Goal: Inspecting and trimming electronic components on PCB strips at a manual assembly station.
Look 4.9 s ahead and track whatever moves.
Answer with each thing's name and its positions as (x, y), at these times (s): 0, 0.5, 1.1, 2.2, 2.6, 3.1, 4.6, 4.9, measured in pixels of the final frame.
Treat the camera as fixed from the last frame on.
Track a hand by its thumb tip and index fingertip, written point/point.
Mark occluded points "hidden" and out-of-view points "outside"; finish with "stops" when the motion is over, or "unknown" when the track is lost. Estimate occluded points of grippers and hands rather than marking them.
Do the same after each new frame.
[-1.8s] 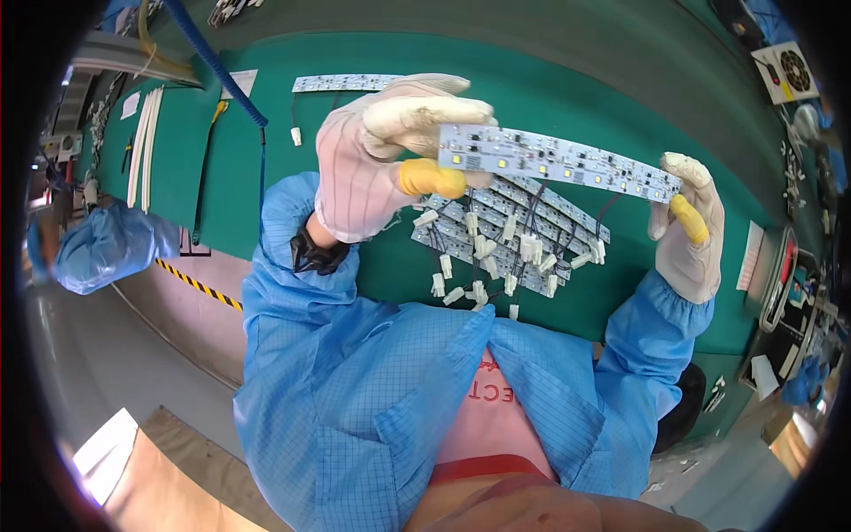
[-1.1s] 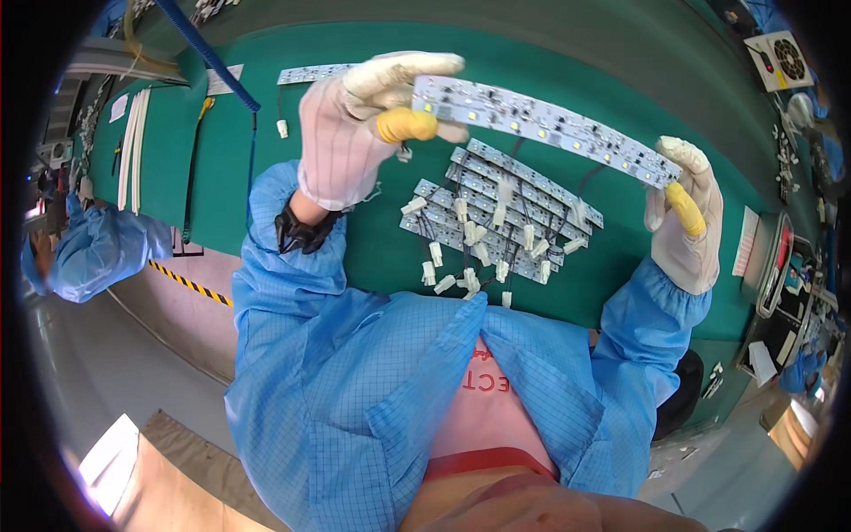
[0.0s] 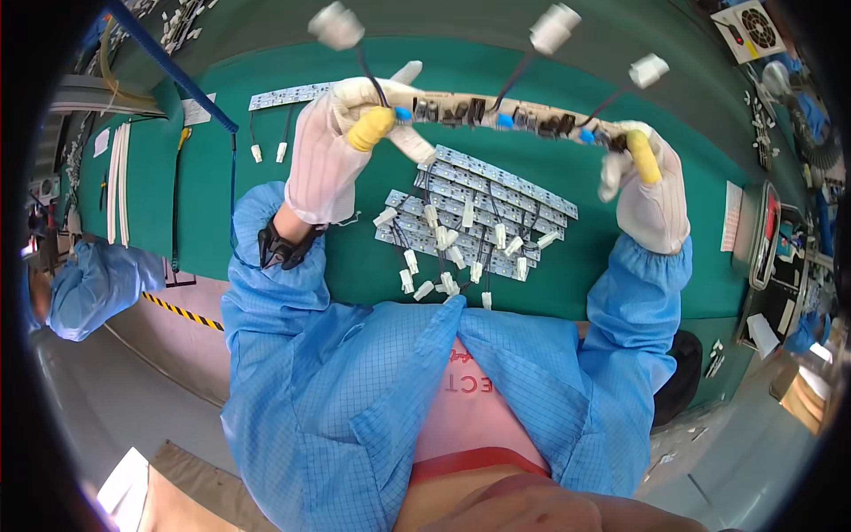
LED circuit strip with wired connectors: (512, 117) (524, 125) (490, 100) (316, 70) stops
LED circuit strip with wired connectors: (508, 178) (508, 178) (508, 178) (519, 161) (530, 134) (527, 137) (520, 135) (504, 127)
left hand: (391, 108)/(399, 101) (380, 77)/(405, 71) (361, 92)/(414, 63) (379, 120)/(436, 83) (434, 167)/(431, 103) (433, 167)/(430, 102) (381, 100)/(381, 60) (398, 137)/(398, 82)
right hand: (642, 137)/(607, 125) (671, 178)/(606, 162) (635, 147)/(604, 123) (642, 160)/(622, 144) (661, 151)/(633, 124) (682, 176)/(642, 134) (656, 190)/(632, 144) (671, 172)/(624, 127)

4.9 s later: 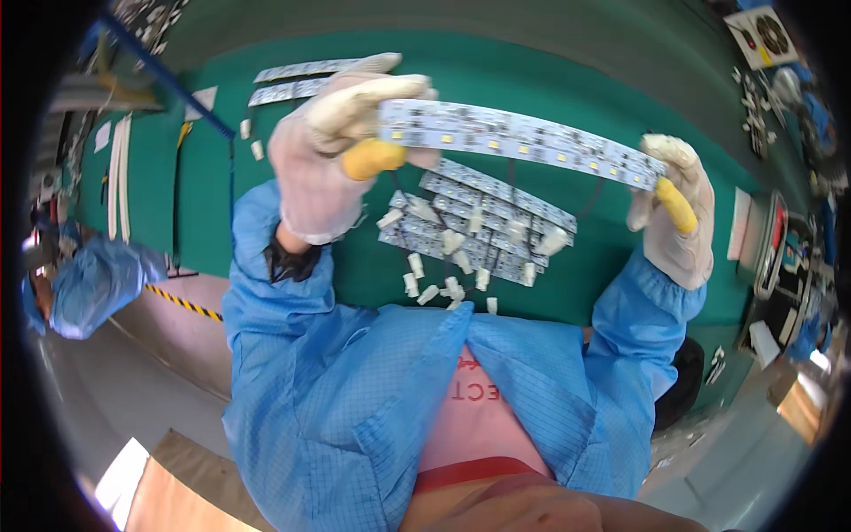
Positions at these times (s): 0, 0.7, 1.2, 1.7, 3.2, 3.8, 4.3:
LED circuit strip with wired connectors: (524, 136) (536, 135) (535, 127) (526, 124) (335, 51) stops
LED circuit strip with wired connectors: (505, 193) (505, 193) (505, 193) (505, 193) (521, 152) (571, 73) (559, 95)
LED circuit strip with wired connectors: (496, 206) (496, 206) (496, 206) (496, 206) (496, 206) (522, 129) (534, 166)
LED circuit strip with wired connectors: (469, 229) (469, 229) (469, 229) (469, 229) (469, 229) (514, 162) (495, 218)
left hand: (409, 144)/(410, 82) (402, 81)/(412, 52) (411, 112)/(426, 92) (382, 68)/(408, 60) (431, 112)/(464, 84) (471, 185)/(505, 157) (455, 199)/(501, 192)
right hand: (693, 194)/(645, 139) (675, 227)/(643, 160) (697, 174)/(635, 151) (688, 193)/(630, 165) (605, 165)/(593, 147) (679, 138)/(649, 114) (675, 143)/(644, 123)

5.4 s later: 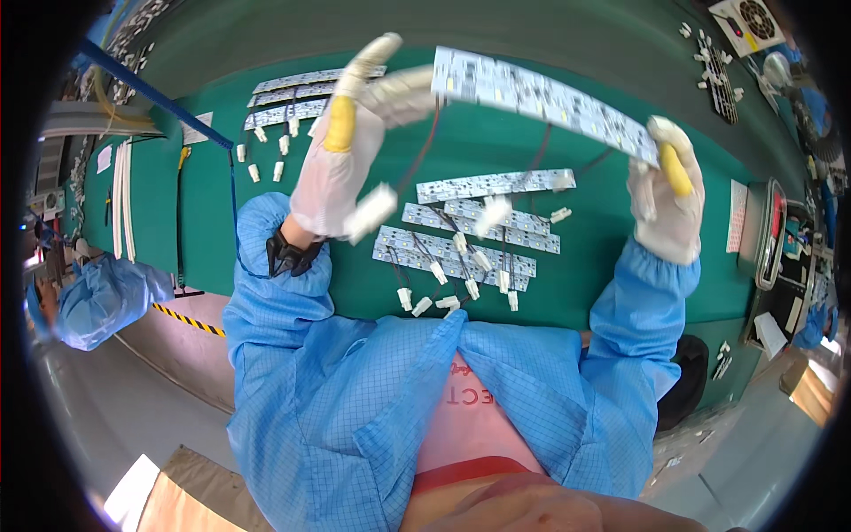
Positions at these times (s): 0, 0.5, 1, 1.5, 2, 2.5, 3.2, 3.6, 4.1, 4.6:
LED circuit strip with wired connectors: (551, 100) (508, 149) (504, 150) (529, 156) (536, 154) (500, 156) (485, 153) (519, 154) (525, 147) (507, 139)
left hand: (344, 87)/(397, 47) (431, 196)/(425, 124) (419, 184)/(418, 123) (402, 151)/(388, 94) (406, 143)/(401, 97) (417, 195)/(417, 119) (397, 166)/(408, 112) (391, 110)/(398, 80) (388, 120)/(375, 78) (373, 130)/(391, 103)
right hand: (689, 168)/(643, 121) (639, 159)/(618, 127) (659, 183)/(640, 134) (657, 214)/(631, 152) (649, 209)/(628, 158) (650, 175)/(625, 133) (669, 198)/(621, 132) (645, 232)/(613, 161) (682, 220)/(627, 149) (657, 165)/(616, 155)

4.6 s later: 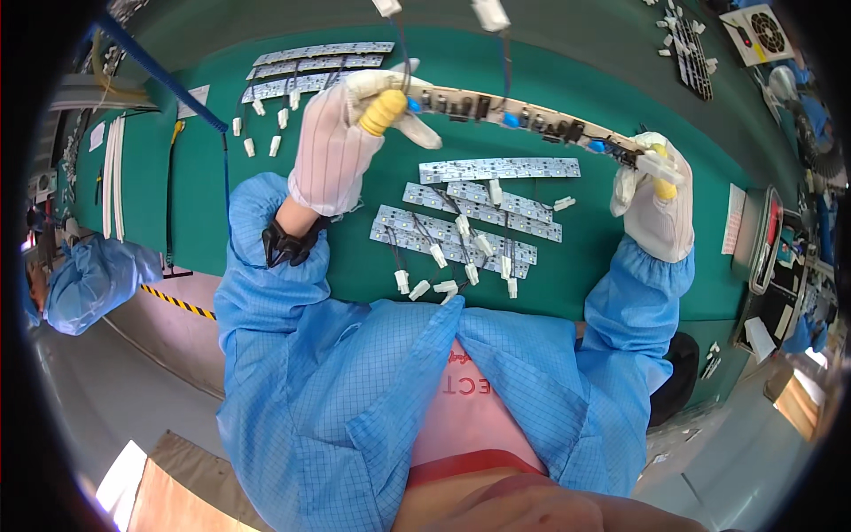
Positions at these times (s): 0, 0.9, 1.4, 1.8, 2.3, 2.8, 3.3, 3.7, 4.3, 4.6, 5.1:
LED circuit strip with wired connectors: (521, 120) (498, 107) hidden hidden hidden hidden hidden hidden hidden hidden hidden
LED circuit strip with wired connectors: (500, 168) (500, 168) (497, 167) (534, 161) (536, 143) (519, 139) (515, 160) (508, 165) (502, 165) stops
cutting pliers with black and yellow handles: (656, 142) (656, 142) (656, 142) (656, 142) (656, 142) (656, 142) (652, 149) (625, 195) (624, 190) (613, 191) (610, 189)
left hand: (376, 106)/(397, 78) (343, 65)/(424, 53) (272, 43)/(270, 24) (368, 100)/(455, 66) (445, 174)/(445, 110) (427, 139)/(434, 103) (418, 154)/(421, 103) (422, 165)/(419, 111) (423, 167)/(420, 112) (419, 167)/(413, 111) (433, 177)/(426, 118)
right hand: (667, 159)/(625, 146) (626, 162)/(603, 125) (567, 171)/(566, 141) (661, 172)/(652, 143) (660, 156)/(641, 132) (642, 170)/(691, 125) (652, 168)/(663, 139) (610, 217)/(640, 175) (605, 212)/(633, 176) (602, 213)/(623, 178) (598, 210)/(617, 173)

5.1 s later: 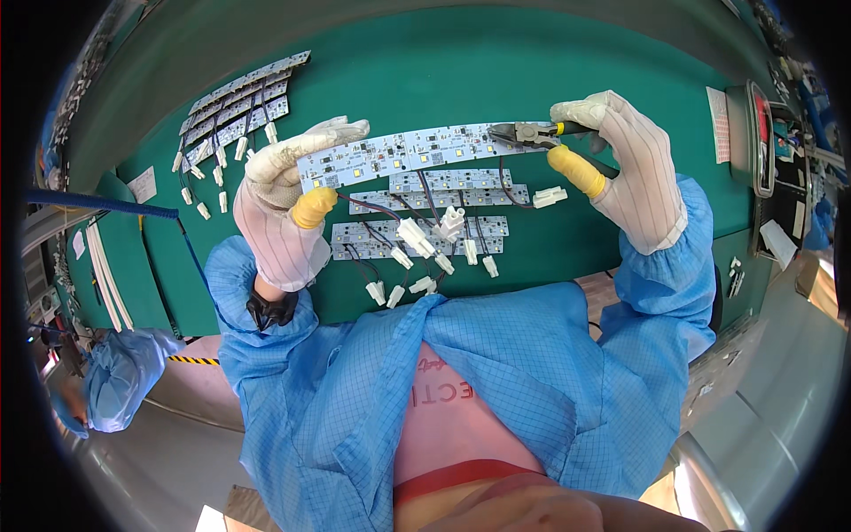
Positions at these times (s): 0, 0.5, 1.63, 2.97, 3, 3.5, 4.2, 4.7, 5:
cutting pliers with black and yellow handles: (551, 136) (548, 127) (548, 129) (540, 137) (541, 137) (532, 145) (496, 147) (482, 135) (483, 131)
left hand: (343, 193)/(323, 133) (337, 203)/(321, 132) (338, 196)/(319, 131) (325, 181)/(316, 127) (323, 180)/(316, 127) (332, 186)/(327, 127) (350, 186)/(344, 130) (364, 185)/(347, 128) (362, 189)/(349, 130)
right hand: (552, 161)/(562, 112) (549, 151)/(560, 108) (549, 155)/(565, 104) (544, 161)/(554, 105) (545, 161)/(554, 106) (538, 169)/(541, 112) (505, 175)/(511, 121) (494, 158)/(491, 103) (495, 158)/(493, 99)

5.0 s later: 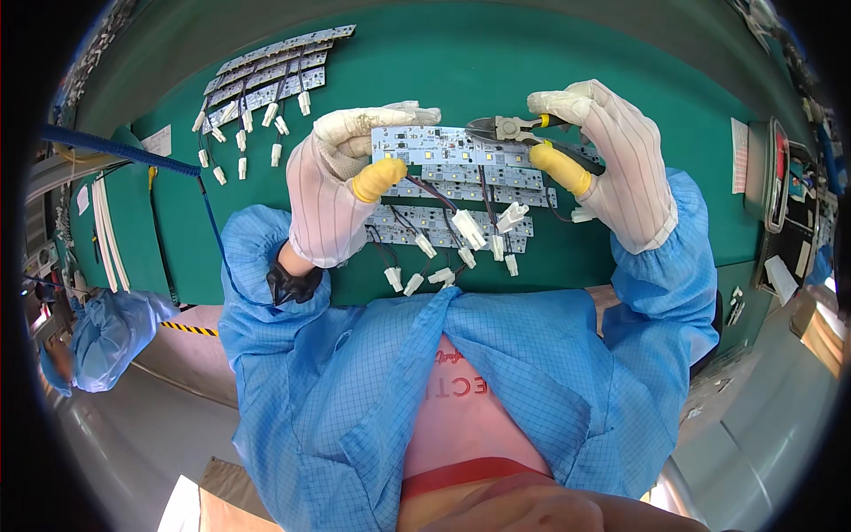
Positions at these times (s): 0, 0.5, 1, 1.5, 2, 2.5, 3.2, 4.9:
LED circuit strip with wired connectors: (492, 146) (487, 143) (485, 148) (494, 154) (490, 149) (485, 154) (207, 55) (308, 4)
cutting pliers with black and yellow handles: (531, 130) (536, 128) (503, 142) (473, 146) (519, 135) (520, 143) hidden (655, 94)
left hand: (406, 170)/(397, 108) (405, 170)/(397, 108) (408, 173)/(394, 112) (431, 175)/(412, 125) (412, 166)/(399, 119) (407, 160)/(401, 109) (159, 146)/(136, 115) (157, 120)/(182, 79)
right hand: (536, 159)/(544, 101) (537, 162)/(544, 95) (511, 172)/(519, 109) (482, 174)/(491, 115) (520, 170)/(528, 106) (520, 174)/(527, 120) outside (522, 98)/(498, 74)

